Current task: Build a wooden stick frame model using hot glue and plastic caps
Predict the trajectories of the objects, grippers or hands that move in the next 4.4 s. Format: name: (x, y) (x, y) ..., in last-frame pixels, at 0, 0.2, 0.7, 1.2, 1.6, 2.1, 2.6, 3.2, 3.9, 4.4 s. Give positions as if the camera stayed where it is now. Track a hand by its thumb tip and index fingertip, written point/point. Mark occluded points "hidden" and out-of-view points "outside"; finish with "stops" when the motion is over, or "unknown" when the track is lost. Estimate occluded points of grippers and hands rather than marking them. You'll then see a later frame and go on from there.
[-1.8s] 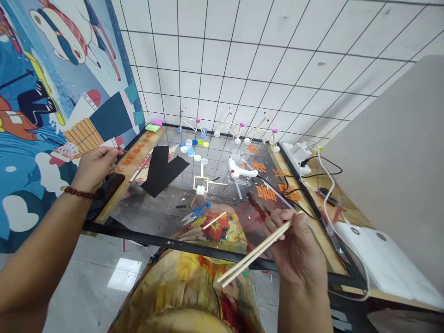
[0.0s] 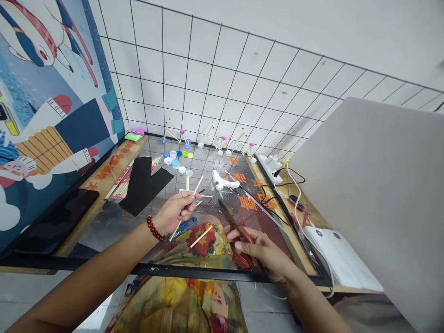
red-handled pliers: (237, 230) (227, 222) (219, 222) (217, 220) (218, 221) (217, 219) (213, 217) stops
left hand: (197, 197)/(199, 199) (199, 199)/(200, 205) (200, 200)/(200, 206) (200, 200)/(200, 208) (203, 206)/(202, 214) (202, 205)/(202, 214) (200, 206)/(201, 214) (195, 203)/(197, 210) stops
right hand: (235, 243)/(233, 240) (219, 237)/(217, 233) (215, 234)/(219, 238) (214, 235)/(222, 241) (215, 237)/(213, 236) (216, 229)/(225, 229) (217, 228)/(220, 228) (217, 220)/(218, 221) stops

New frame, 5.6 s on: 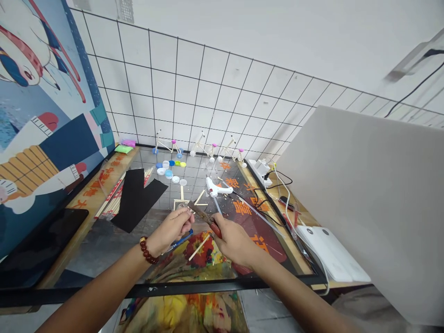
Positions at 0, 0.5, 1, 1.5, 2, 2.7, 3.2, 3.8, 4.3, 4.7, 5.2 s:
long wooden chopstick: (183, 221) (183, 224) (183, 226) (182, 222) (176, 230) stops
red-handled pliers: (210, 221) (209, 224) (209, 224) (208, 220) (202, 209) (245, 186) (219, 212) (244, 218) (245, 219) (246, 215) (254, 227)
short wooden stick piece: hidden hidden hidden hidden (191, 193) (193, 193) (215, 185) (200, 188) (205, 202) (207, 207) (206, 206)
medium wooden stick piece: hidden hidden hidden hidden hidden (250, 167) (228, 188) (207, 207) stops
left hand: (193, 213)/(192, 222) (192, 214)/(193, 222) (191, 217)/(192, 224) (192, 211)/(191, 220) (190, 205)/(189, 213) (196, 194)/(199, 193) (222, 187)/(221, 186) (203, 182)/(198, 183) (201, 203)/(195, 201) (204, 208)/(198, 206) (211, 211)/(207, 217)
right hand: (213, 231)/(214, 230) (213, 233)/(214, 233) (214, 234)/(213, 232) (213, 225)/(212, 222) (208, 214)/(209, 208) (242, 205)/(243, 200) (228, 219)/(227, 214) (246, 224)/(252, 218) (246, 223)/(252, 218) (239, 216)/(240, 209) (209, 204)/(206, 207)

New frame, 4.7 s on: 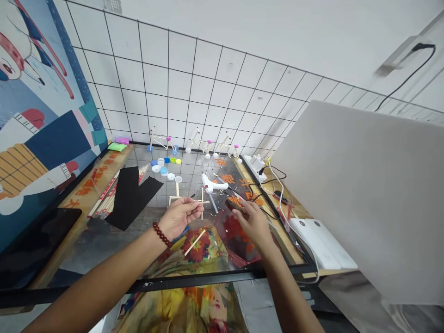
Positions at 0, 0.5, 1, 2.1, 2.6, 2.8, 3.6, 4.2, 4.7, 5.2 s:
red-handled pliers: (241, 209) (249, 220) stops
short wooden stick piece: (202, 203) (200, 201) (203, 202) (199, 198) (197, 202) (199, 201) (208, 130) (203, 134) (202, 133) (196, 157)
left hand: (198, 204)/(192, 202) (205, 206)/(202, 212) (205, 207)/(205, 210) (199, 196)/(199, 196) (198, 196)/(194, 197) (199, 198)/(194, 201) (166, 187)/(165, 185) (160, 188)/(157, 188) (159, 187)/(156, 187) (161, 188)/(164, 180)
right hand: (233, 211)/(234, 204) (204, 199)/(200, 202) (206, 198)/(204, 201) (204, 201)/(205, 203) (201, 204)/(203, 215) (204, 200)/(206, 214) (207, 134)/(207, 136) (203, 133)/(202, 134) (202, 133)/(202, 134) (204, 146)/(208, 152)

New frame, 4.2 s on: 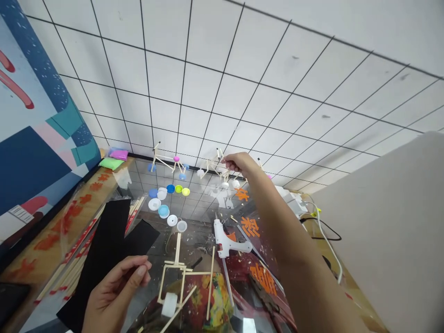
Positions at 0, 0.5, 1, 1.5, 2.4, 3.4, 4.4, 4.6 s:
long wooden chopstick: (178, 311) (178, 311) (178, 311) (178, 311) (178, 311) outside outside outside
short wooden stick piece: (223, 161) (222, 160) (210, 211) (183, 328) (127, 247) (137, 260) (137, 260) (154, 255)
small black paper piece: hidden hidden hidden hidden hidden hidden outside (202, 331)
left hand: (145, 273)/(143, 260) (143, 275)/(141, 262) (143, 288)/(149, 274) outside (136, 253)/(138, 254) (144, 266)/(148, 257) (143, 265)/(149, 258) (157, 264)/(163, 254)
right hand: (224, 160)/(223, 162) (223, 160)/(222, 162) (226, 200)/(230, 212) (195, 313)/(189, 321) outside outside outside/(190, 329) (229, 284)/(232, 258)

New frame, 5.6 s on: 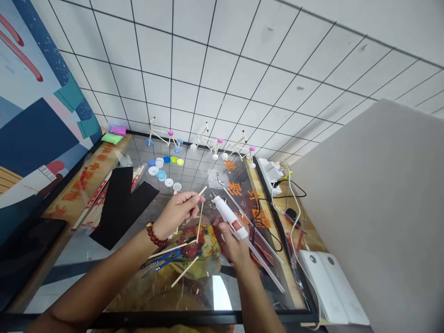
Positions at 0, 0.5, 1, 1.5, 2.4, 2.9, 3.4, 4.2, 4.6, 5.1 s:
short wooden stick piece: (202, 192) (205, 201) (206, 199) (206, 198) (207, 200) (208, 200) (208, 198) (193, 183) (178, 172) (172, 169)
white hot glue gun: (230, 217) (231, 224) (234, 224) (234, 224) (235, 224) (239, 224) (238, 224) (229, 207) (217, 191) (220, 195)
left hand: (201, 196)/(204, 202) (208, 203)/(209, 209) (207, 202)/(208, 207) (205, 200)/(208, 207) (206, 202)/(208, 212) (205, 203)/(206, 214) (206, 203)/(207, 209) (194, 188)/(198, 195) (181, 180)/(185, 185) (176, 178)/(180, 177)
right hand: (220, 224)/(217, 225) (219, 231)/(220, 236) (220, 230)/(223, 237) (220, 231)/(223, 238) (220, 229)/(225, 237) (223, 231)/(225, 239) (220, 231)/(225, 238) (221, 213)/(221, 209) (216, 197)/(217, 193) (221, 213)/(230, 206)

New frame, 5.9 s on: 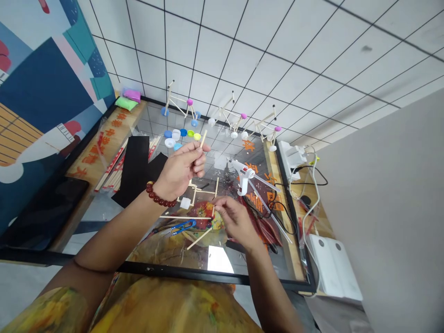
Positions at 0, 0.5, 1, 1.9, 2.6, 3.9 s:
short wooden stick piece: (203, 140) (217, 159) (212, 161) (216, 157) (217, 160) (218, 161)
small black paper piece: (214, 203) (231, 175) (226, 175) (222, 160) stops
left hand: (206, 150)/(209, 150) (229, 168)/(225, 170) (227, 167)/(221, 174) (220, 159)/(219, 166) (221, 162)/(219, 170) (221, 157)/(216, 172)
right hand: (217, 208)/(214, 210) (234, 181)/(237, 164) (226, 184)/(230, 174) (228, 158)/(226, 164) stops

